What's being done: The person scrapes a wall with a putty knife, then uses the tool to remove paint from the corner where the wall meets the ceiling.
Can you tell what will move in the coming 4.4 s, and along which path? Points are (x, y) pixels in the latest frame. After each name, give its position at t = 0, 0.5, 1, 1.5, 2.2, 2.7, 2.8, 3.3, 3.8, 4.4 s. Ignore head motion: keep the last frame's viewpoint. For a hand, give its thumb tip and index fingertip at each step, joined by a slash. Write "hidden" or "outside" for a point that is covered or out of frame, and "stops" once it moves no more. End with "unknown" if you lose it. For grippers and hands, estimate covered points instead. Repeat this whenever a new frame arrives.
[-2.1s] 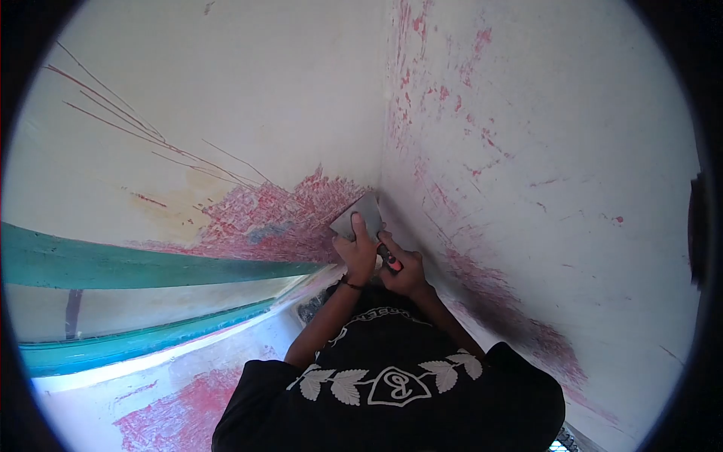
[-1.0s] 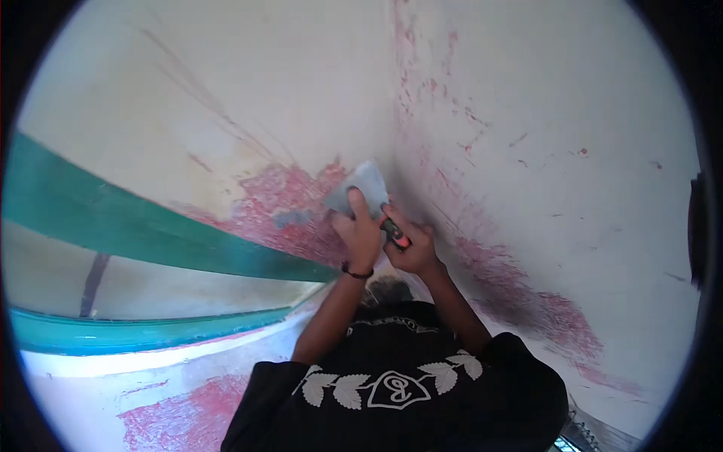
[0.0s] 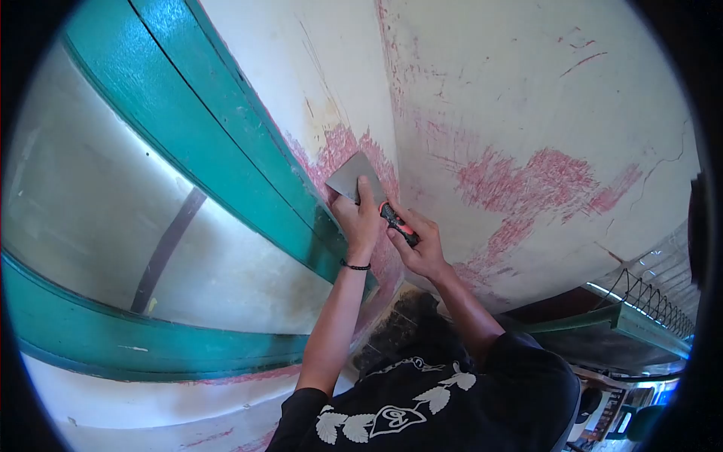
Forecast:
wide putty knife with black and orange handle: (368, 193) (369, 179) (370, 176) (366, 179) (369, 182) (369, 181) (368, 175) (369, 176) (373, 174) (373, 169)
left hand: (362, 179)/(366, 180) (362, 167)/(369, 165) (359, 163)/(368, 163) (360, 164)/(375, 167) (360, 164)/(374, 166) (362, 164)/(374, 165) (359, 159)/(372, 161) (359, 161)/(372, 163) (362, 160)/(372, 164) (362, 153)/(372, 160)
right hand: (393, 233)/(394, 203) (405, 214)/(395, 184) (408, 214)/(398, 180) (403, 219)/(391, 189) (399, 219)/(390, 188) (404, 216)/(393, 186) (402, 214)/(392, 182) (408, 212)/(395, 183) (414, 208)/(399, 177) (415, 206)/(398, 175)

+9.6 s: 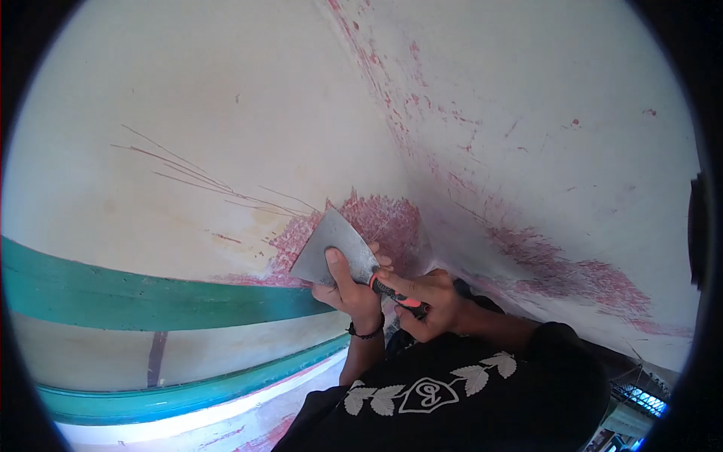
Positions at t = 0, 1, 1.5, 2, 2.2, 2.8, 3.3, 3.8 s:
wide putty knife with black and orange handle: (350, 260) (339, 246) (344, 257) (343, 263) (341, 260) (344, 268) (342, 266) (345, 260)
left hand: (326, 246)/(353, 236) (316, 237)/(347, 228) (323, 250)/(353, 242) (323, 253)/(349, 244) (319, 249)/(348, 239) (326, 257)/(351, 246) (319, 257)/(353, 252) (324, 253)/(351, 244)
right hand: (403, 302)/(385, 268) (399, 291)/(377, 256) (407, 301)/(382, 266) (402, 307)/(383, 273) (396, 309)/(379, 272) (397, 309)/(380, 275) (390, 314)/(377, 276) (394, 305)/(382, 271)

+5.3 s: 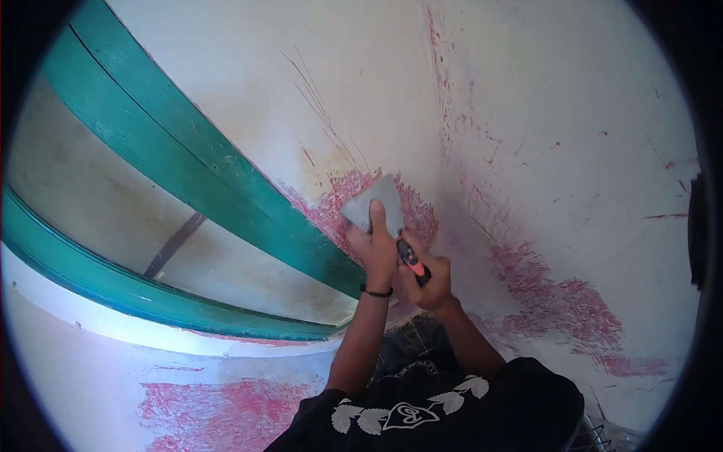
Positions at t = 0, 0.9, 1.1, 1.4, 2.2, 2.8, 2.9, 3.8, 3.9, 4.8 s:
left hand: (377, 200)/(390, 203) (377, 203)/(392, 209) (375, 207)/(391, 212) (377, 205)/(393, 207) (376, 187)/(392, 191) (374, 202)/(390, 205) (374, 190)/(389, 194) (373, 189)/(389, 193) (374, 199)/(389, 202) (377, 185)/(388, 188)

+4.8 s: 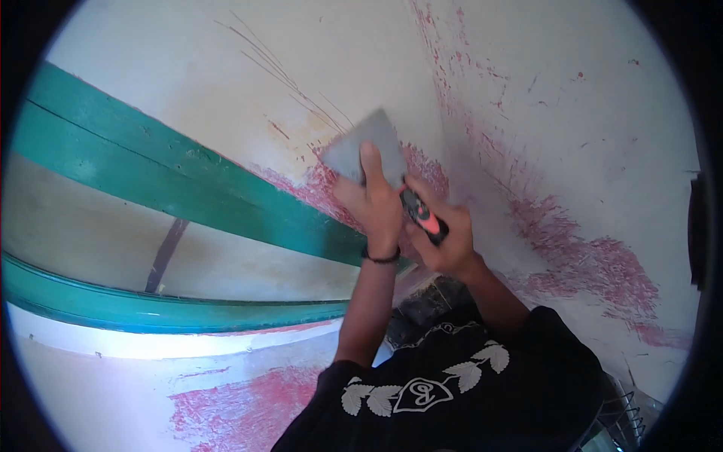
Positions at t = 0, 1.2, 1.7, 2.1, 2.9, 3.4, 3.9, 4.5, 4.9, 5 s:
wide putty knife with black and orange handle: (382, 169) (396, 181) (393, 186) (391, 194) (398, 188) (399, 172) (399, 157) (399, 181) (389, 185) (389, 180)
left hand: (369, 147)/(383, 150) (380, 164)/(397, 168) (381, 171)/(394, 174) (378, 170)/(392, 170) (384, 164)/(395, 163) (386, 150)/(403, 152) (388, 138)/(404, 146) (384, 163)/(397, 160) (377, 161)/(393, 162) (373, 154)/(392, 155)
right hand: (416, 226)/(412, 180) (430, 241)/(423, 197) (428, 245)/(424, 201) (424, 244)/(420, 200) (431, 238)/(426, 194) (433, 233)/(427, 186) (434, 223)/(428, 176) (429, 239)/(430, 196) (420, 237)/(420, 196) (420, 232)/(419, 190)

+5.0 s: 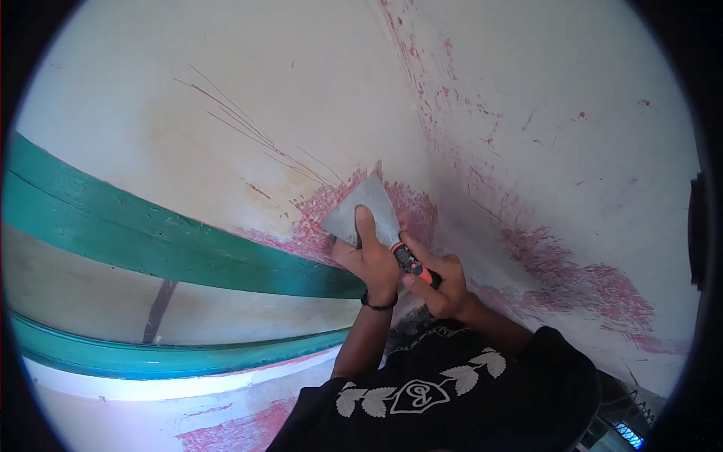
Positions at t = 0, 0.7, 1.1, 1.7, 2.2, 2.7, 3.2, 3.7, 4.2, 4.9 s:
right hand: (411, 276)/(408, 233) (412, 279)/(409, 235) (414, 283)/(411, 238) (412, 274)/(409, 226) (416, 279)/(411, 231) (418, 273)/(415, 227) (420, 272)/(414, 228) (422, 271)/(416, 225) (425, 271)/(420, 226) (420, 273)/(414, 230)

